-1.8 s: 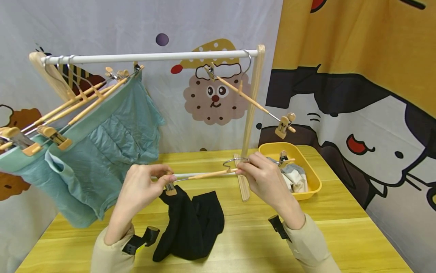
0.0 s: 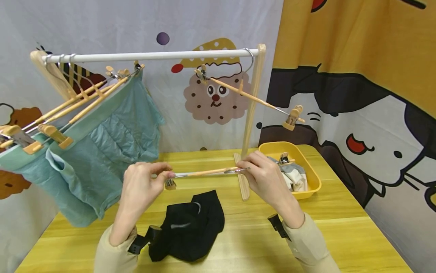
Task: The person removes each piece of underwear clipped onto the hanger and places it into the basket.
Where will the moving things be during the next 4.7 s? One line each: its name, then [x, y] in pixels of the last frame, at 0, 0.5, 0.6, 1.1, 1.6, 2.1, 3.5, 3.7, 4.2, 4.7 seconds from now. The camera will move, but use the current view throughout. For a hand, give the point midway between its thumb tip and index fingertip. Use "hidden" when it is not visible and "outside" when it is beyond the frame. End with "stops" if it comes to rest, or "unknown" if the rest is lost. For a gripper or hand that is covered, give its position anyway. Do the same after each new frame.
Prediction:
wooden clip hanger: [223, 171] [223, 170] [223, 170] [219, 172] [211, 170] [198, 160] [179, 150] [173, 148] [160, 143] [155, 131]
black underwear: [189, 229] [189, 229] [189, 229] [189, 229] [189, 229] [188, 230] [215, 185] [234, 164] [265, 153] [285, 148]
left hand: [173, 173] [178, 173] [180, 168] [211, 176] [200, 173] [181, 166] [162, 158] [158, 157] [147, 150] [140, 138]
right hand: [239, 167] [239, 167] [238, 167] [231, 170] [220, 172] [188, 224] [223, 188] [243, 165] [277, 147] [295, 142]

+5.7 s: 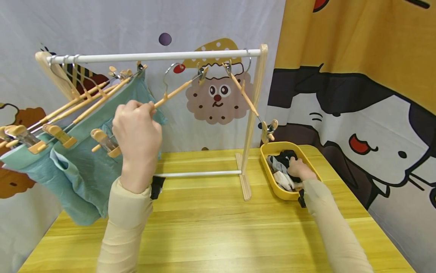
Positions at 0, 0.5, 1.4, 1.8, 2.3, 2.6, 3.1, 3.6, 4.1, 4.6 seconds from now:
wooden clip hanger: [167, 98] [185, 85] [211, 83] [203, 87] [212, 88] [214, 91] [218, 93] [219, 92] [218, 97] [218, 97]
black underwear: [286, 159] [286, 159] [287, 159] [287, 159] [287, 159] [286, 156] [293, 165] stops
left hand: [150, 107] [172, 97] [204, 96] [195, 97] [203, 104] [206, 106] [211, 103] [221, 103] [181, 87] [119, 86]
right hand: [294, 164] [293, 165] [292, 169] [292, 169] [291, 170] [283, 162] [254, 139] [247, 141] stops

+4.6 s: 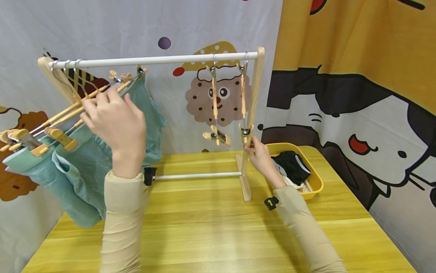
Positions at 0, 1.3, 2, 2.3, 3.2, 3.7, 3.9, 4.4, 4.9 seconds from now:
wooden clip hanger: [109, 99] [109, 98] [119, 98] [125, 104] [153, 134] [169, 148] [175, 152] [186, 158] [189, 160]
teal boxer briefs: [104, 158] [131, 143] [139, 143] [143, 149] [163, 166] [175, 176] [179, 180] [188, 187] [189, 187]
left hand: [119, 89] [100, 95] [110, 94] [117, 103] [148, 135] [164, 148] [170, 153] [183, 159] [185, 162]

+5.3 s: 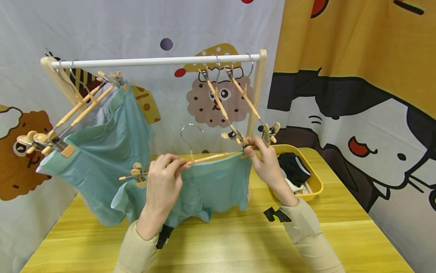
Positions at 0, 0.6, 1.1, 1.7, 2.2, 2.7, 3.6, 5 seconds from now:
wooden clip hanger: [193, 162] [192, 163] [193, 164] [195, 164] [193, 163] [197, 163] [199, 166] [207, 164]
teal boxer briefs: [193, 190] [193, 190] [194, 192] [193, 205] [177, 229] [178, 229] [178, 229] [172, 224]
left hand: [188, 164] [188, 164] [189, 165] [190, 166] [189, 164] [192, 165] [193, 167] [157, 167]
right hand: [247, 146] [246, 147] [247, 147] [248, 147] [240, 145] [220, 158] [218, 165] [225, 164]

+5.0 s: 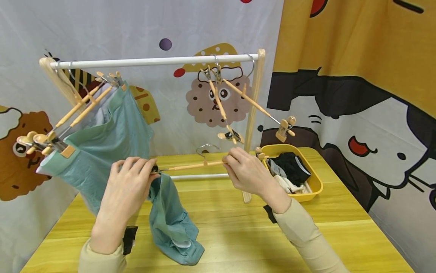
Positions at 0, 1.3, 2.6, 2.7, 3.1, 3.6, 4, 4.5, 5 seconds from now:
wooden clip hanger: [206, 164] [205, 165] [201, 169] [200, 169] [192, 169] [187, 165] [182, 164] [178, 161] [168, 156]
teal boxer briefs: [171, 224] [176, 232] [176, 232] [176, 232] [176, 232] [176, 232] [175, 234] [179, 229] [194, 213]
left hand: [156, 167] [148, 174] [187, 173] [186, 173] [175, 171] [170, 169] [166, 167] [161, 165] [150, 161]
right hand: [224, 164] [224, 165] [220, 167] [219, 167] [212, 179] [172, 225] [166, 242] [175, 235] [196, 214]

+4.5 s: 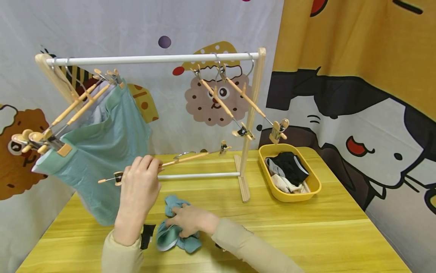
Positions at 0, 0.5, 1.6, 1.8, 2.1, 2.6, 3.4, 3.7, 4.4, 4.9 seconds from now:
wooden clip hanger: [176, 161] [166, 155] [136, 120] [133, 110] [132, 101] [145, 87] [164, 90] [167, 92] [174, 95] [182, 96]
teal boxer briefs: [178, 229] [193, 212] [277, 161] [287, 155] [289, 154] [290, 155] [284, 153] [277, 155] [281, 161] [287, 157]
left hand: [160, 165] [149, 160] [115, 133] [111, 127] [112, 117] [125, 97] [150, 97] [153, 102] [164, 107] [173, 111]
right hand: [173, 235] [195, 213] [281, 157] [292, 152] [295, 152] [295, 152] [287, 144] [281, 150] [272, 152] [256, 137]

